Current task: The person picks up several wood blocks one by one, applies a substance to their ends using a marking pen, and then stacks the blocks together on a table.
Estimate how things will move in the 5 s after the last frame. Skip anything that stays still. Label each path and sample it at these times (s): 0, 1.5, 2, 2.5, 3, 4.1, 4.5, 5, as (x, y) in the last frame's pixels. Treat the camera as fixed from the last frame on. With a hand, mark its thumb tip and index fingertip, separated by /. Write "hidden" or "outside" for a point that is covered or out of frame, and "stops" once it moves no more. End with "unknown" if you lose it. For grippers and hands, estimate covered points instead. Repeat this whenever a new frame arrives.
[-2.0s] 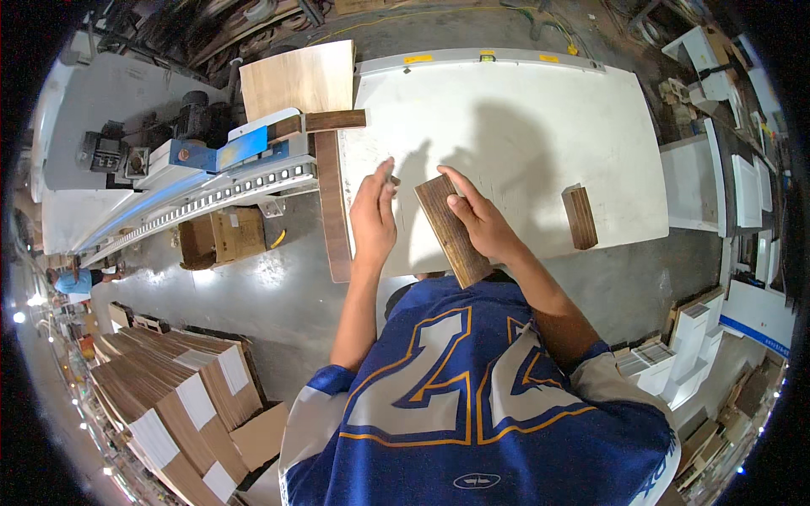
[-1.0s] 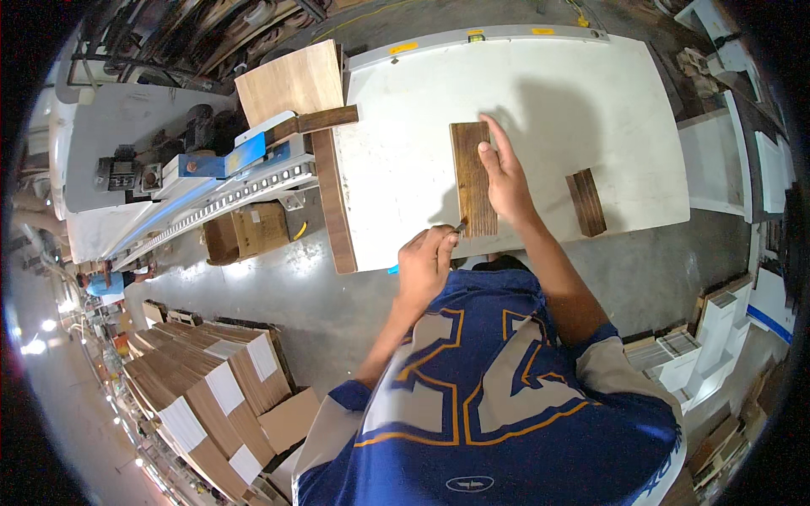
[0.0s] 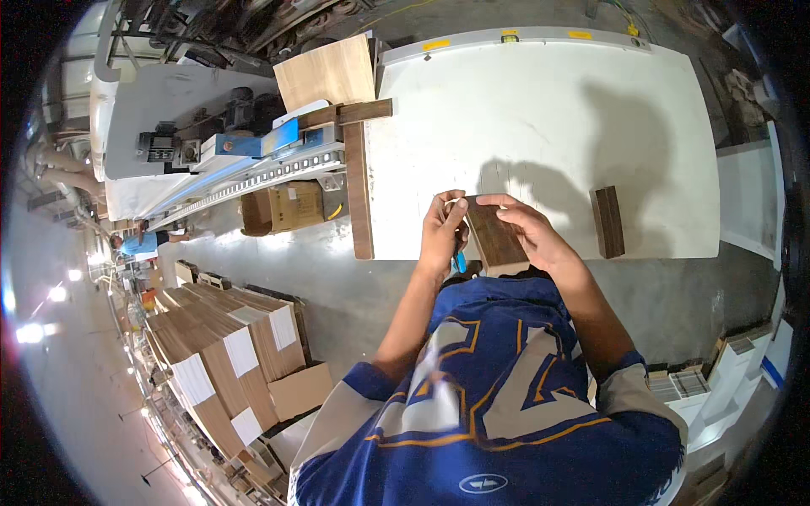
blue utility knife: (458, 245) (449, 187) (485, 215) (470, 213) (470, 222) (418, 211) (335, 156) (336, 129)
dark wood block: (495, 231) (523, 231) (622, 206) (626, 196) (612, 213) (622, 212) stops
left hand: (465, 197)/(463, 193) (473, 157)/(470, 170) (500, 206)/(490, 217) (482, 205)/(476, 215) (483, 213)/(475, 221) (444, 192)/(437, 184) (362, 131)/(343, 126) (356, 122)/(338, 114)
right hand: (504, 205)/(480, 194) (528, 257)/(531, 243) (617, 218)/(626, 211) (625, 207)/(630, 206) (606, 217)/(616, 209) (605, 220)/(632, 208) (592, 236)/(603, 227) (563, 259)/(568, 254)

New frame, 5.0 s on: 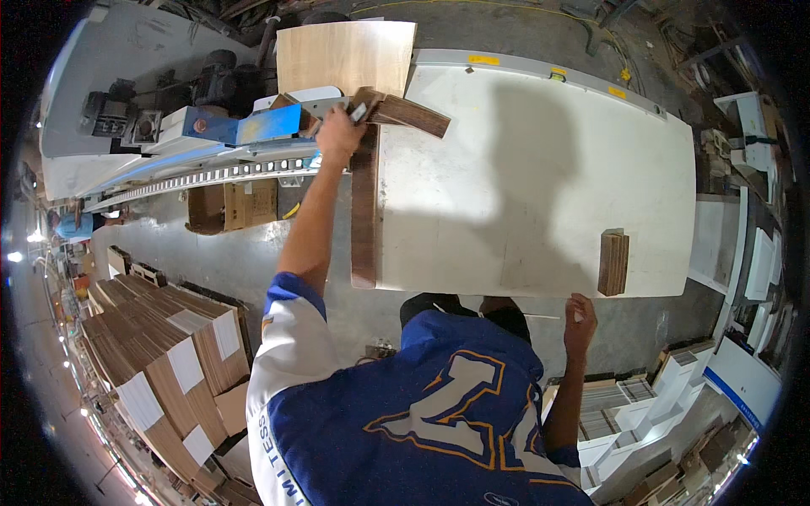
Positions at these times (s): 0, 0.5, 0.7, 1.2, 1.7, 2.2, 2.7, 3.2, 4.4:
blue utility knife: (339, 125) (467, 257) (387, 191) (288, 128) (431, 183) (434, 262) (477, 264) (478, 266) (477, 297)
dark wood block: (358, 109) (507, 255) (521, 272) (538, 285) (545, 283) (554, 284) (524, 271) (524, 278) (565, 272)
dark wood block: (296, 113) (296, 113) (296, 113) (319, 122) (448, 180) (463, 223) stops
left hand: (366, 122)/(344, 108) (506, 251)/(491, 231) (428, 185)/(404, 170) (317, 119)/(317, 114) (454, 201)/(454, 181) (438, 221)/(450, 236) (481, 275)/(485, 235) (479, 279)/(493, 249) (493, 304)/(506, 274)
right hand: (569, 298)/(572, 293) (517, 243)/(499, 237) (516, 263)/(513, 251) (525, 276)/(526, 269) (535, 270)/(531, 265) (535, 261)/(536, 263) (500, 260)/(517, 251) (508, 269)/(523, 258) (574, 240)/(563, 234)

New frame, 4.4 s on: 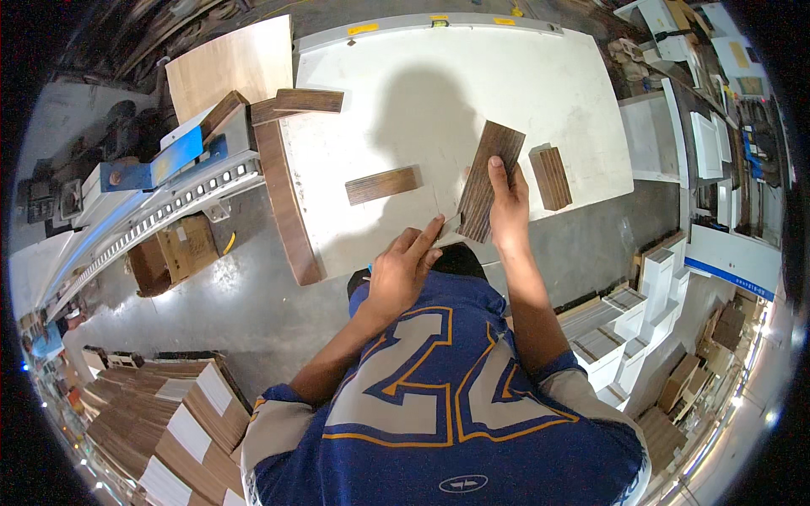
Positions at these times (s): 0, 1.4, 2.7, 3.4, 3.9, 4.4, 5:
blue utility knife: (418, 247) (415, 250) (380, 236) (377, 194) (391, 195) (411, 231) (367, 189)
dark wood block: (490, 180) (465, 193) (450, 212) (452, 201) (468, 185) (483, 180) (453, 211)
left hand: (436, 248)/(438, 213) (436, 251)/(434, 216) (430, 221)/(420, 220) (414, 194)/(436, 171) (431, 197)/(455, 175) (453, 245)/(472, 233) (411, 161)/(413, 157)
right hand: (494, 155)/(482, 156) (473, 164)/(460, 165) (455, 177)/(451, 157) (458, 165)/(453, 152) (475, 148)/(471, 141) (495, 145)/(487, 138) (461, 177)/(457, 164)

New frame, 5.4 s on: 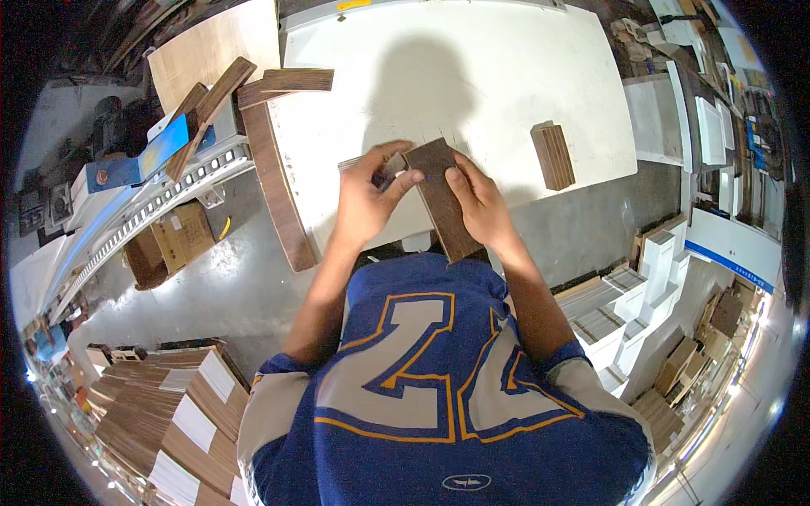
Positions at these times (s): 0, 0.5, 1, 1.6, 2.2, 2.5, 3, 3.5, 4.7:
blue utility knife: (386, 172) (380, 172) (410, 171) (341, 190) (427, 185) (447, 179) (426, 217) (387, 210) (367, 171)
dark wood block: (445, 199) (440, 194) (561, 156) (554, 154) (568, 153) stops
dark wood block: (370, 164) (370, 164) (370, 164) (371, 164) (443, 169) (477, 156) (467, 151) (429, 141) (441, 168)
left hand: (414, 166)/(401, 144) (402, 152)/(395, 174) (437, 156)/(431, 163) (371, 178)/(358, 154) (457, 168)/(427, 173) (468, 162)/(451, 158) (431, 175)/(434, 170) (397, 195)/(403, 200) (353, 137)/(361, 134)
right hand: (449, 166)/(443, 148) (420, 216)/(442, 145) (537, 158)/(541, 145) (546, 137)/(546, 127) (512, 154)/(503, 128) (481, 172)/(468, 152) (458, 166)/(458, 143) (421, 141)/(418, 134) (458, 152)/(444, 159)

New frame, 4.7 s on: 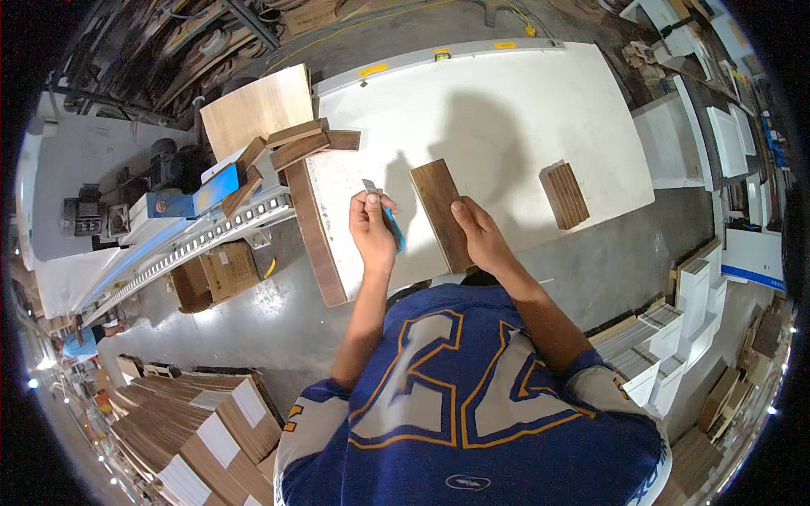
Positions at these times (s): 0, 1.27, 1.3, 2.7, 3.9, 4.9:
blue utility knife: (386, 218) (434, 241) (436, 244) (400, 227) (410, 222) (410, 222)
dark wood block: (444, 214) (484, 175) (485, 173) (590, 172) (581, 192) (581, 192)
dark wood block: hidden hidden hidden hidden (243, 193) (302, 162)
left hand: (372, 189)/(380, 187) (466, 237)/(482, 224) (469, 242)/(484, 231) (403, 214)/(408, 221) (286, 196)/(265, 201) (302, 168)/(277, 158)
right hand: (457, 199)/(451, 206) (495, 157)/(478, 173) (496, 156)/(479, 171) (583, 179)/(589, 170) (568, 203)/(568, 198) (522, 249)/(524, 246)

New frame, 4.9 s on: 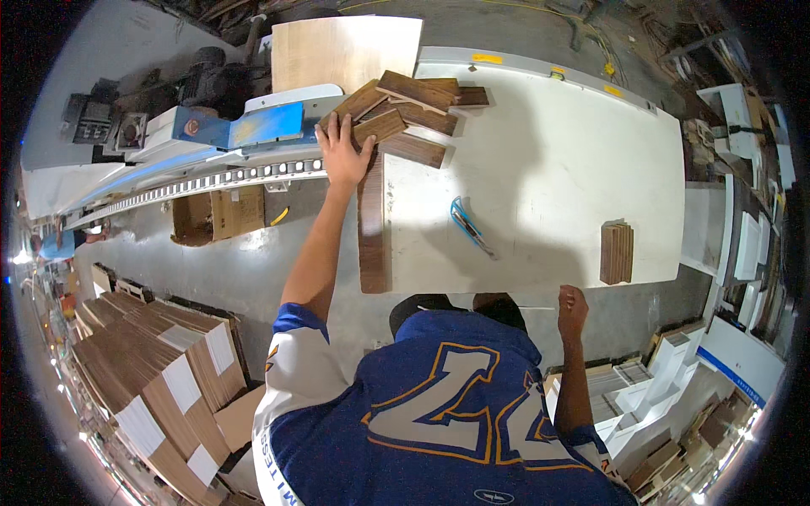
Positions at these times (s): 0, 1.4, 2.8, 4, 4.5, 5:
dark wood block: (377, 128) (540, 211) (581, 266) (621, 273) (632, 279) (632, 275)
left hand: (371, 133)/(345, 112) (527, 224)/(523, 188) (548, 268)/(541, 253) (579, 291)/(582, 281) (585, 305)/(595, 299) (586, 299)/(596, 296)
right hand: (563, 287)/(564, 284) (567, 262)/(569, 250) (580, 268)/(581, 256) (594, 280)/(607, 278) (603, 281)/(631, 269) (610, 281)/(619, 284)

